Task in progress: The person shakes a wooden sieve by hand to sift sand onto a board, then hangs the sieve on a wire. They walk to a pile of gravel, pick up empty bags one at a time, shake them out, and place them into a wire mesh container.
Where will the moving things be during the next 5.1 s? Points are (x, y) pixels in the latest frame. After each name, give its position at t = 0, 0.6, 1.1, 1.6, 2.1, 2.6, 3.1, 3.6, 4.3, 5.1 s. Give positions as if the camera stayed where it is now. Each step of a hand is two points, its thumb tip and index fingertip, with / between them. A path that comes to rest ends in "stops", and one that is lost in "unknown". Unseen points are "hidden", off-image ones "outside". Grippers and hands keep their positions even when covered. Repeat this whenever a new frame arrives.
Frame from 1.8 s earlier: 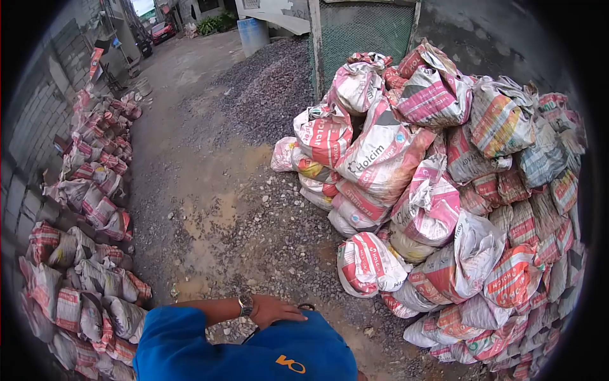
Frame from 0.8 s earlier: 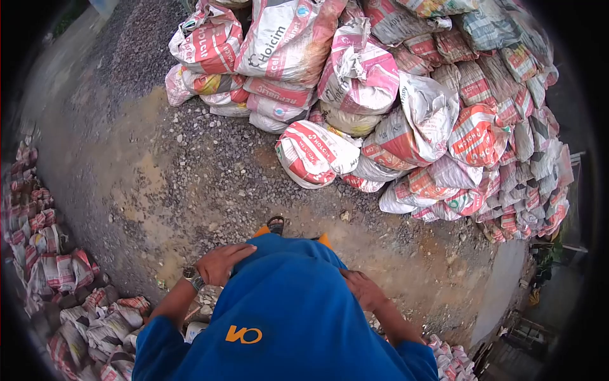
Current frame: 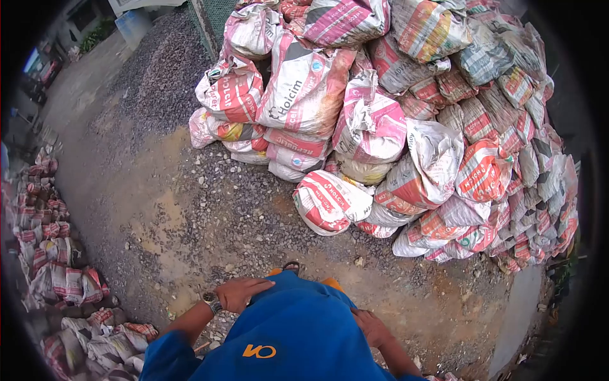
left hand: (257, 312)/(272, 281) (236, 318)/(242, 283) (200, 289)/(195, 262) (164, 256)/(155, 234) (119, 211)/(119, 194) (102, 176)/(110, 166) (105, 143)/(112, 134) (108, 121)/(116, 114) (110, 95)/(120, 90) (192, 78)/(206, 60)
right hand: (353, 332)/(346, 312) (346, 306)/(333, 285) (291, 221)/(293, 219) (215, 158)/(219, 158) (183, 154)/(188, 155) (172, 144)/(179, 146) (176, 121)/(181, 124) (180, 106)/(184, 108) (166, 105)/(171, 109) (238, 85)/(252, 81)

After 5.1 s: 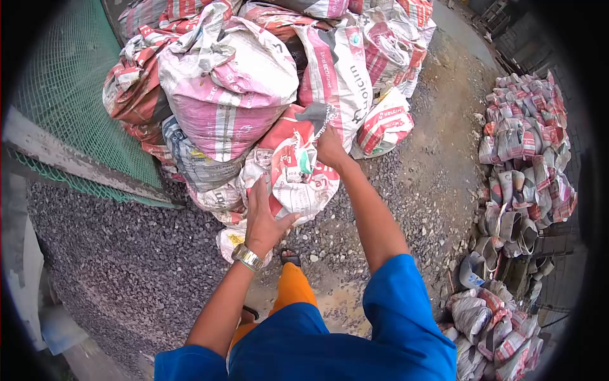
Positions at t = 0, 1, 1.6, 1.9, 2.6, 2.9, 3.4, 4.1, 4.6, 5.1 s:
red and white Holcim sack: (293, 167) (289, 173) (306, 165) (311, 166) (295, 227) (261, 292) (182, 308) (96, 283) stops
left hand: (293, 212)/(262, 175) (250, 215)/(250, 206) (270, 209)/(268, 193) (255, 169)/(263, 169) (206, 270)/(213, 259) (192, 322)/(200, 317) (114, 354)/(110, 346) outside (140, 372)/(144, 368) (118, 349)/(127, 344)
right hand: (312, 142)/(315, 121) (350, 103)/(347, 105) (309, 112)/(308, 110) (323, 118)/(310, 117) (301, 221)/(291, 216) (239, 275)/(236, 281) (92, 315)/(102, 315) (214, 310)/(219, 294) (131, 306)/(131, 294) (55, 303)/(54, 291)

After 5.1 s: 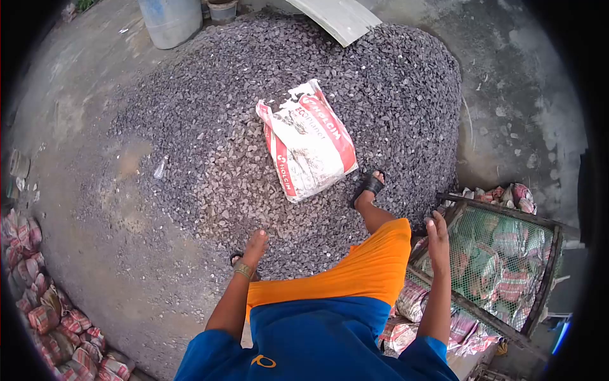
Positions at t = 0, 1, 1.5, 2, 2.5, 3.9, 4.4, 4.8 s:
red and white Holcim sack: (308, 143) (305, 144) (307, 144) (314, 139) (297, 150) (316, 129) (359, 31) (329, 80)
left hand: (264, 229)/(262, 230) (274, 181)/(278, 187) (271, 179)/(278, 186) (286, 155)/(290, 169) (266, 181)/(253, 188) (294, 111)/(289, 109) outside (282, 36)/(260, 37)
right hand: (430, 219)/(431, 210) (352, 150)/(353, 155) (354, 141)/(352, 149) (352, 152)/(348, 166) (336, 178)/(323, 180) (352, 128)/(349, 128) (430, 17)/(421, 13) (399, 74)/(401, 71)

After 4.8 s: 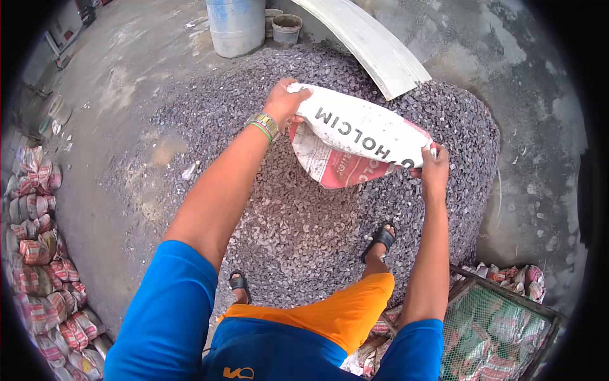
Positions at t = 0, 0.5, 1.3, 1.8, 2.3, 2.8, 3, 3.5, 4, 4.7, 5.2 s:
red and white Holcim sack: (354, 138) (355, 171) (324, 201) (332, 194) (301, 213) (131, 231) (120, 283) outside stops
left hand: (313, 86)/(295, 81) (315, 109)/(302, 102) (254, 151)/(252, 137) (212, 154)/(216, 143) (199, 196)/(202, 184) (58, 241)/(58, 232) (62, 308)/(57, 303) (211, 380)/outside (135, 326)/(133, 319) (175, 318)/(177, 313) (218, 372)/(221, 362)
right hand: (426, 145)/(431, 140) (446, 172)/(446, 163) (416, 177)/(420, 165) (429, 188)/(432, 169) (351, 211)/(366, 196) (147, 251)/(145, 233) (124, 293)/(119, 279) (225, 292)/(226, 285) (215, 346)/(216, 337) outside outside

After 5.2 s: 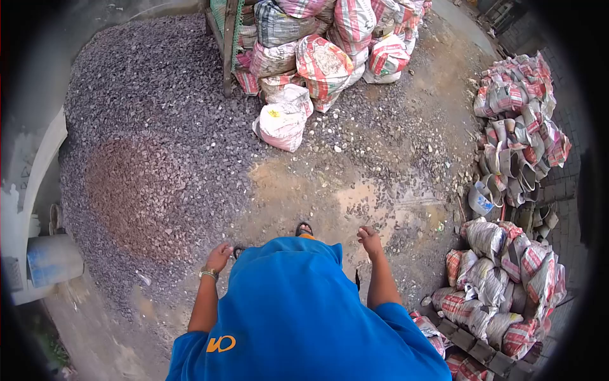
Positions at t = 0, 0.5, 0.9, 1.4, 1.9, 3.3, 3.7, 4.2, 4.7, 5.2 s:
pink and white Republic sack with yellow mark: (284, 120) (284, 120) (284, 120) (283, 123) (283, 125) (292, 135) (291, 167) (293, 195) (295, 199) (273, 182)
left hand: (230, 246)/(226, 243) (228, 223)/(226, 220) (244, 170)/(243, 168) (269, 166)/(267, 166) (272, 130)/(266, 130) (275, 114)/(277, 116) (274, 165)/(276, 168) (270, 195)/(273, 195) (258, 188)/(261, 190) (191, 135)/(190, 137)
right hand: (358, 228)/(357, 227) (348, 194)/(352, 191) (314, 137)/(321, 135) (289, 108)/(299, 106) (276, 126)/(279, 126) (305, 94)/(300, 96) (309, 122)/(304, 129) (268, 155)/(271, 160) (291, 163)/(296, 167) (232, 97)/(239, 101)

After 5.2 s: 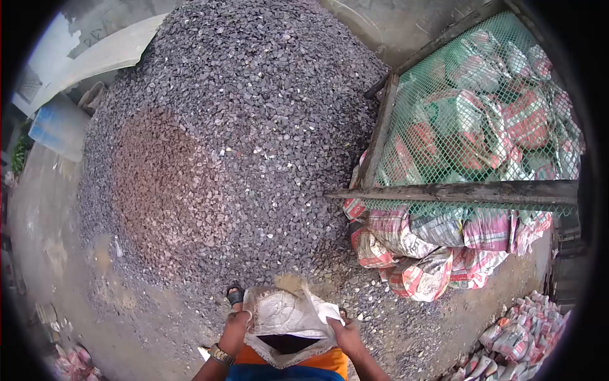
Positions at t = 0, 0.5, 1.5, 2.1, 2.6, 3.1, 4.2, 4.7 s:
pink and white Republic sack with yellow mark: (288, 324) (313, 149) (313, 149) (317, 156) (314, 161) (317, 165) (311, 163) (329, 126)
left hand: (253, 319)/(250, 319) (255, 234)/(231, 209) (307, 198)/(283, 194) (289, 164)/(266, 153) (285, 165)/(274, 167) (299, 177)/(289, 168) (281, 151)/(287, 147) (314, 52)/(318, 61)
right hand: (329, 318)/(330, 316) (340, 316)/(366, 304) (350, 250)/(347, 249) (330, 204)/(325, 212) (326, 201)/(317, 206) (320, 207)/(311, 208) (319, 192)/(312, 192) (390, 109)/(379, 105)

